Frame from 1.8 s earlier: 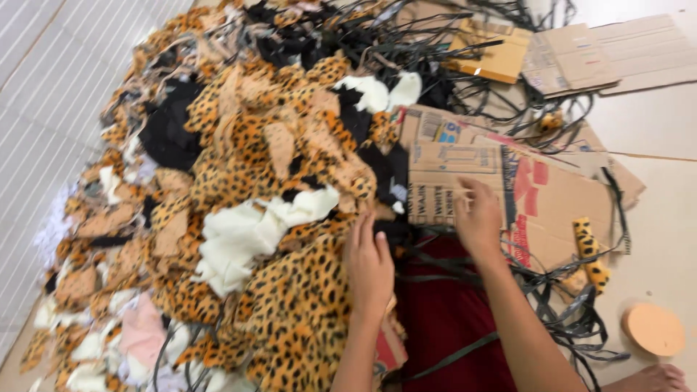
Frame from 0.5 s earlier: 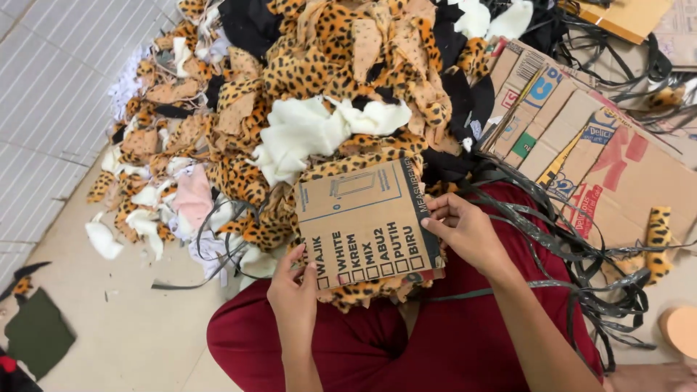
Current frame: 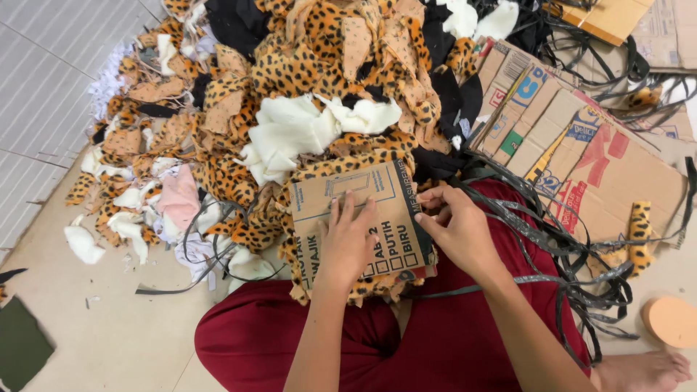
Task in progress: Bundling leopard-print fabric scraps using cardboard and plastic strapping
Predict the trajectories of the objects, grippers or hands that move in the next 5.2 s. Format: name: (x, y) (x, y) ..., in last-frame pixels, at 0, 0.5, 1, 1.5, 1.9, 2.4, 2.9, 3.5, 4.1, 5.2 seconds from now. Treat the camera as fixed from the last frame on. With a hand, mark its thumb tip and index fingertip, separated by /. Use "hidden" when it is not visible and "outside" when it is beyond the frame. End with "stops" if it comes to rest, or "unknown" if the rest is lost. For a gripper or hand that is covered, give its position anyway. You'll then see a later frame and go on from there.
cardboard piece with printed checkboxes: (357, 223) (357, 220) (359, 216) (357, 216) (357, 219) (357, 229) (363, 221) (368, 263) (368, 248) (370, 247)
stack of leopard-print fabric: (357, 231) (354, 229) (356, 227) (355, 225) (354, 231) (356, 236) (359, 230) (365, 261) (360, 246) (360, 241)
black plastic strap: (457, 291) (457, 291) (477, 277) (466, 278) (424, 229) (361, 201) (356, 201) (360, 194) (361, 185) (368, 183)
left hand: (376, 238)/(373, 201) (374, 232)/(368, 197) (373, 225)/(370, 192) (370, 223)/(369, 191) (360, 234)/(370, 197) (364, 223)/(364, 237) (364, 221)/(365, 237) (365, 191)/(354, 203) (363, 188)/(356, 198) (369, 186)/(362, 192)
right hand: (419, 219)/(425, 200) (400, 324)/(392, 322) (378, 301)/(382, 292) (399, 288)/(393, 289) (366, 247)/(369, 259) (363, 178)/(361, 191) (442, 70)/(436, 57) (354, 193)/(364, 201) (366, 164)/(368, 172) (361, 185)/(374, 183)

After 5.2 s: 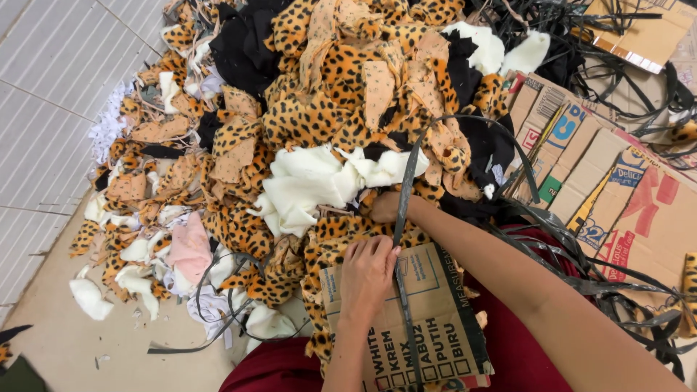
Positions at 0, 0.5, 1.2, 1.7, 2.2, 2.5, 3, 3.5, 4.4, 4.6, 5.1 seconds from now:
small white fabric scrap: (394, 167) (394, 167) (389, 147) (394, 158) (395, 137) (401, 152) (407, 146) (405, 144) (433, 117) stops
right hand: (379, 218)/(392, 217) (377, 213)/(383, 210) (366, 195)/(383, 193) (385, 199)/(392, 208) (393, 167)/(377, 161) (380, 192)/(391, 197) (386, 193)/(386, 177) (374, 173)/(374, 185) (402, 202)/(398, 196) (403, 196)/(400, 198) (394, 211)/(404, 214)

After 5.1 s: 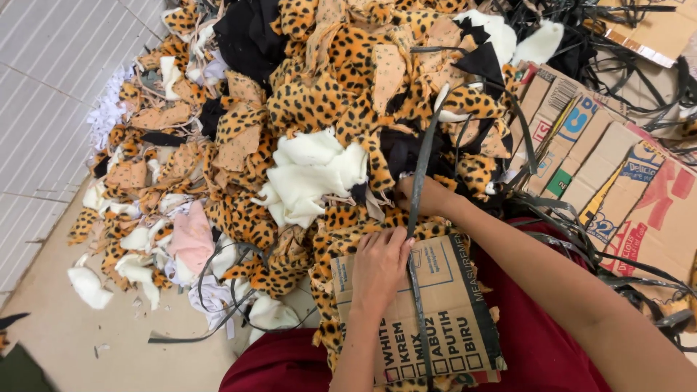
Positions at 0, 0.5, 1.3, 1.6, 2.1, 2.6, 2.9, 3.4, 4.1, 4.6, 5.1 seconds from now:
cardboard piece with printed checkboxes: (414, 310) (410, 313) (447, 334) (468, 330) (460, 328) (452, 326) (422, 329) (412, 342) (413, 330) (411, 329) (402, 316)
stack of leopard-print fabric: (401, 298) (397, 300) (393, 297) (405, 298) (403, 291) (402, 290) (397, 282) (399, 315) (401, 318) (401, 326) (395, 314)
black plastic strap: (409, 240) (407, 241) (438, 290) (439, 278) (433, 267) (433, 264) (423, 249) (404, 270) (391, 244) (372, 224) (368, 208)
left hand: (414, 240)/(403, 243) (411, 243)/(400, 246) (454, 316)/(388, 231) (453, 322)/(391, 274) (443, 301)/(391, 270) (450, 303)/(392, 259) (437, 286)/(388, 231) (406, 252)/(397, 258) (397, 238)/(397, 241) (362, 232)/(383, 247) (362, 216)/(377, 233)
right hand: (400, 204)/(410, 207) (393, 219)/(400, 218) (387, 254)/(397, 265) (399, 234)/(398, 254) (360, 229)/(378, 235) (367, 218)/(375, 232) (399, 206)/(395, 218) (418, 221)/(409, 237) (393, 261)/(384, 266) (391, 199)/(391, 214) (382, 234)/(384, 234)

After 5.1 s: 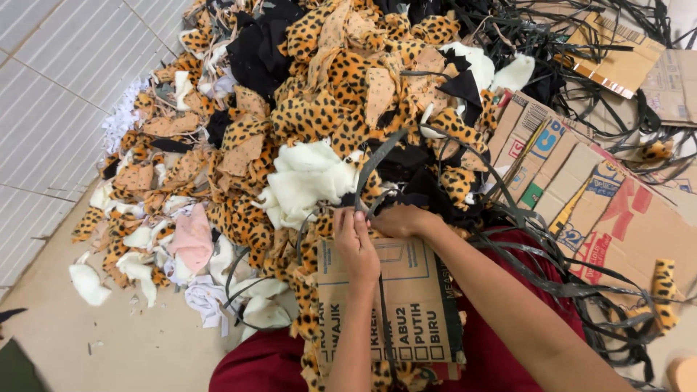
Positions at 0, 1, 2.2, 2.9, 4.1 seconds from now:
stack of leopard-print fabric: (381, 299) (378, 316) (379, 312) (386, 314) (379, 321)
black plastic strap: (362, 207) (363, 233) (365, 278) (368, 284) (370, 293)
left hand: (355, 211)/(368, 228) (352, 217)/(356, 231) (367, 293)/(378, 296) (364, 288)/(378, 264) (367, 316)/(353, 266)
right hand: (374, 232)/(376, 234) (352, 266)/(352, 264) (369, 264)/(371, 272) outside (381, 289)/(361, 278)

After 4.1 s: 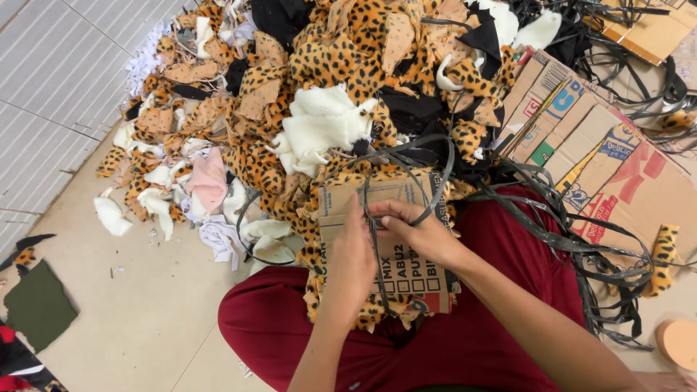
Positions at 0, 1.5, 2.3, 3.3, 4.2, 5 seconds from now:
cardboard piece with printed checkboxes: (383, 234) (384, 241) (389, 236) (385, 210) (387, 214) (380, 219)
stack of leopard-print fabric: (379, 248) (376, 247) (379, 245) (376, 230) (382, 229) (373, 233)
black plastic strap: (371, 223) (377, 229) (355, 225) (375, 181) (372, 197) (380, 210)
left hand: (368, 243)/(357, 197) (292, 205)/(293, 226) (254, 205)/(226, 203) (374, 180)/(377, 182) (345, 188)/(358, 201) (378, 213)/(372, 230)
right hand: (382, 219)/(364, 210) (389, 234)/(373, 229) (372, 233)/(396, 236) (382, 129)/(384, 162) (386, 179)/(391, 207) (396, 199)/(403, 223)

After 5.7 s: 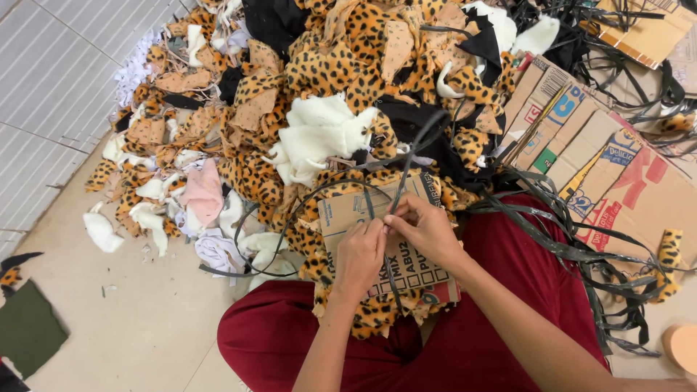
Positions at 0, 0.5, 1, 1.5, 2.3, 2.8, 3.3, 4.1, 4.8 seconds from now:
cardboard piece with printed checkboxes: (384, 240) (386, 237) (389, 238) (388, 242) (348, 199) (330, 190) hidden hidden (357, 200)
stack of leopard-print fabric: (379, 253) (381, 252) (382, 253) (379, 257) (385, 230) (377, 222) (377, 193) (369, 193) (380, 229)
black plastic strap: (387, 221) (377, 226) (381, 231) (379, 224) (337, 189) (319, 176) (316, 164) (316, 158) (342, 193)
left hand: (382, 228)/(380, 238) (373, 231)/(370, 232) (382, 244)/(378, 252) (411, 291)/(382, 259) (346, 281)/(334, 212) (333, 279)/(315, 214) (335, 235)/(305, 175) (332, 232)/(303, 173) (368, 279)/(347, 218)
right hand: (385, 221)/(389, 212) (382, 233)/(378, 239) (399, 223)/(389, 226) (395, 191)/(379, 182) (430, 270)/(420, 273) (429, 223)/(418, 212) (405, 242)/(400, 231) (406, 227)/(408, 218) (431, 222)/(427, 221)

